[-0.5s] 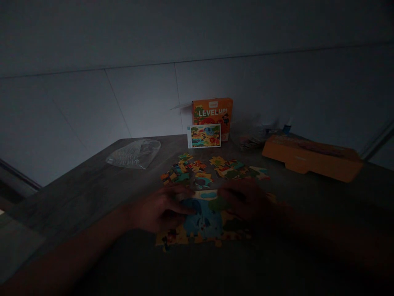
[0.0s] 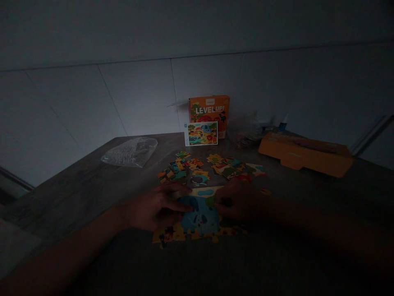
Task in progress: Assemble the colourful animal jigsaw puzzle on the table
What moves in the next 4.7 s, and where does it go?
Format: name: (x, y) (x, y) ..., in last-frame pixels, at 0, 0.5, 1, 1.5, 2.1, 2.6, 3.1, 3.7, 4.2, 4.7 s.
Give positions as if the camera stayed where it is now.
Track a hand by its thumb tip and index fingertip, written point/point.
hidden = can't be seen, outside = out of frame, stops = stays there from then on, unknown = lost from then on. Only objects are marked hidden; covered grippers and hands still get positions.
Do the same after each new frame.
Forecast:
orange striped puzzle piece: (266, 195) (266, 195) (266, 195) (266, 195) (266, 195) (266, 195) (266, 195) (254, 197) (247, 188) (247, 188)
left hand: (179, 218)/(195, 213) (176, 217)/(195, 212) (178, 216)/(196, 195) (179, 220)/(197, 206) (176, 218)/(197, 206) (176, 220)/(195, 206) (176, 219)/(195, 206) (177, 217)/(195, 206) (178, 219)/(196, 206) (179, 212)/(194, 199)
right hand: (218, 207)/(228, 211) (222, 214)/(231, 216) (219, 213)/(225, 214) (212, 214)/(208, 210) (219, 212)/(221, 213) (219, 187)/(211, 176) (259, 198)/(270, 186) (261, 207)/(265, 199) (230, 167)/(232, 156) (231, 167)/(233, 156)

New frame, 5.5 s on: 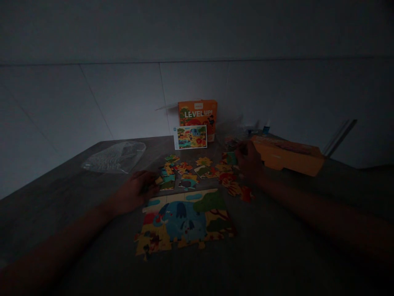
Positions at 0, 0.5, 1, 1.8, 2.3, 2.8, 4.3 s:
green patterned puzzle piece: (231, 157) (222, 168) (219, 172) stops
orange, blue and yellow puzzle piece: (158, 179) (161, 181) (163, 185) (179, 215) (192, 214) (198, 210) (169, 190)
left hand: (158, 186)/(159, 180) (157, 187)/(163, 170) (161, 191)/(167, 175) (173, 210)/(184, 198) (167, 226)/(189, 212) (175, 239)/(200, 215) (158, 188)/(170, 182)
right hand: (237, 149)/(236, 146) (223, 166)/(219, 164) (222, 167)/(218, 168) (206, 229)/(189, 222) (205, 211)/(198, 211) (204, 219)/(193, 186) (207, 206)/(195, 193)

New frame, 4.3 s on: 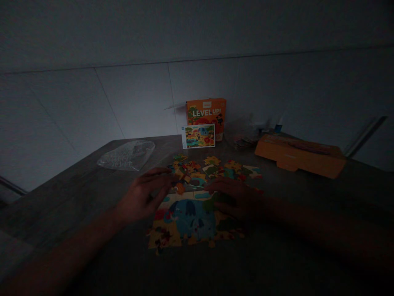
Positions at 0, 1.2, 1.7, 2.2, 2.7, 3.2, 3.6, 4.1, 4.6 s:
orange, blue and yellow puzzle piece: (179, 188) (169, 182) hidden hidden hidden hidden hidden hidden hidden
teal and green puzzle piece: hidden (174, 180) (171, 180) (168, 179) (149, 172) (149, 173) stops
left hand: (168, 186)/(179, 181) (174, 189)/(175, 181) (174, 188)/(174, 177) (173, 188)/(172, 175) (155, 169)/(156, 164) (168, 181)/(172, 180) (173, 187)/(177, 185) (182, 228)/(199, 196) (180, 219)/(196, 192)
right hand: (216, 206)/(204, 192) (216, 202)/(208, 203) (216, 201)/(209, 202) (216, 201)/(209, 202) (216, 202)/(209, 203) (216, 201)/(209, 203) (218, 193)/(212, 196) (215, 192)/(210, 179) (218, 185)/(215, 181)

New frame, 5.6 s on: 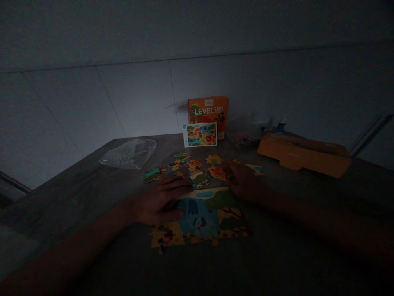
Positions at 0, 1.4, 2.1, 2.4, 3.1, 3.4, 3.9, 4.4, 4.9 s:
green patterned puzzle piece: hidden hidden hidden hidden hidden (228, 195) (212, 204) (209, 210) (211, 211)
red and yellow puzzle piece: (227, 174) (216, 188) (207, 192) (178, 180) stops
left hand: (182, 215)/(196, 191) (193, 239)/(214, 198) (198, 225)/(216, 201) (182, 187)/(184, 179) (188, 230)/(205, 206) (186, 229)/(204, 205) (185, 227)/(204, 204) (189, 231)/(211, 217) (193, 231)/(200, 222)
right hand: (227, 180)/(222, 164) (214, 209)/(207, 168) (208, 207)/(201, 179) (215, 204)/(210, 177) (227, 194)/(232, 187) (224, 199)/(230, 192) (218, 216)/(207, 198) (217, 221)/(204, 207) (236, 179)/(234, 172)

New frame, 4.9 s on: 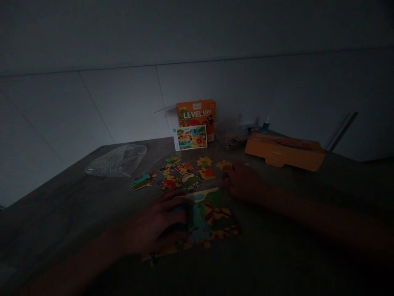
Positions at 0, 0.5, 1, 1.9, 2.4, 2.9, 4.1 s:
green patterned puzzle piece: (203, 214) (208, 214) (206, 212) (191, 199) (182, 194) (172, 185) (171, 182)
yellow, purple and red puzzle piece: (228, 179) (224, 178) (223, 176) (224, 166) (209, 179) (208, 177) (196, 203)
left hand: (185, 235)/(192, 226) (181, 231)/(203, 223) (183, 239)/(207, 231) (182, 220)/(194, 215) (180, 210)/(185, 213) (170, 192)/(177, 181) (177, 213)/(194, 206)
right hand: (226, 179)/(225, 173) (220, 178)/(218, 169) (216, 174)/(220, 172) (225, 155)/(225, 159) (214, 171)/(216, 176) (212, 183)/(214, 187) (206, 217)/(199, 193)

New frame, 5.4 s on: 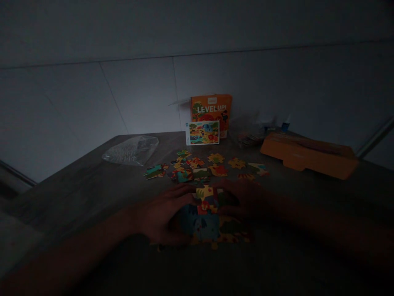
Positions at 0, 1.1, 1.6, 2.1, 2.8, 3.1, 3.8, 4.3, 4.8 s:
assembled elephant puzzle section: (199, 220) (193, 206) (194, 207) (193, 207) (189, 208) stops
yellow, purple and red puzzle piece: (206, 198) (195, 199) (200, 210) (201, 211) (199, 208) (198, 205) (200, 207) (200, 206) (215, 230)
left hand: (187, 243)/(203, 208) (178, 230)/(194, 191) (189, 228)/(197, 214) (190, 225)/(197, 207) (190, 223)/(193, 202) (192, 225)/(192, 200) (190, 221)/(191, 202) (190, 222)/(191, 202) (196, 242)/(209, 218)
right hand: (217, 212)/(210, 190) (218, 202)/(217, 200) (218, 205)/(219, 205) unknown

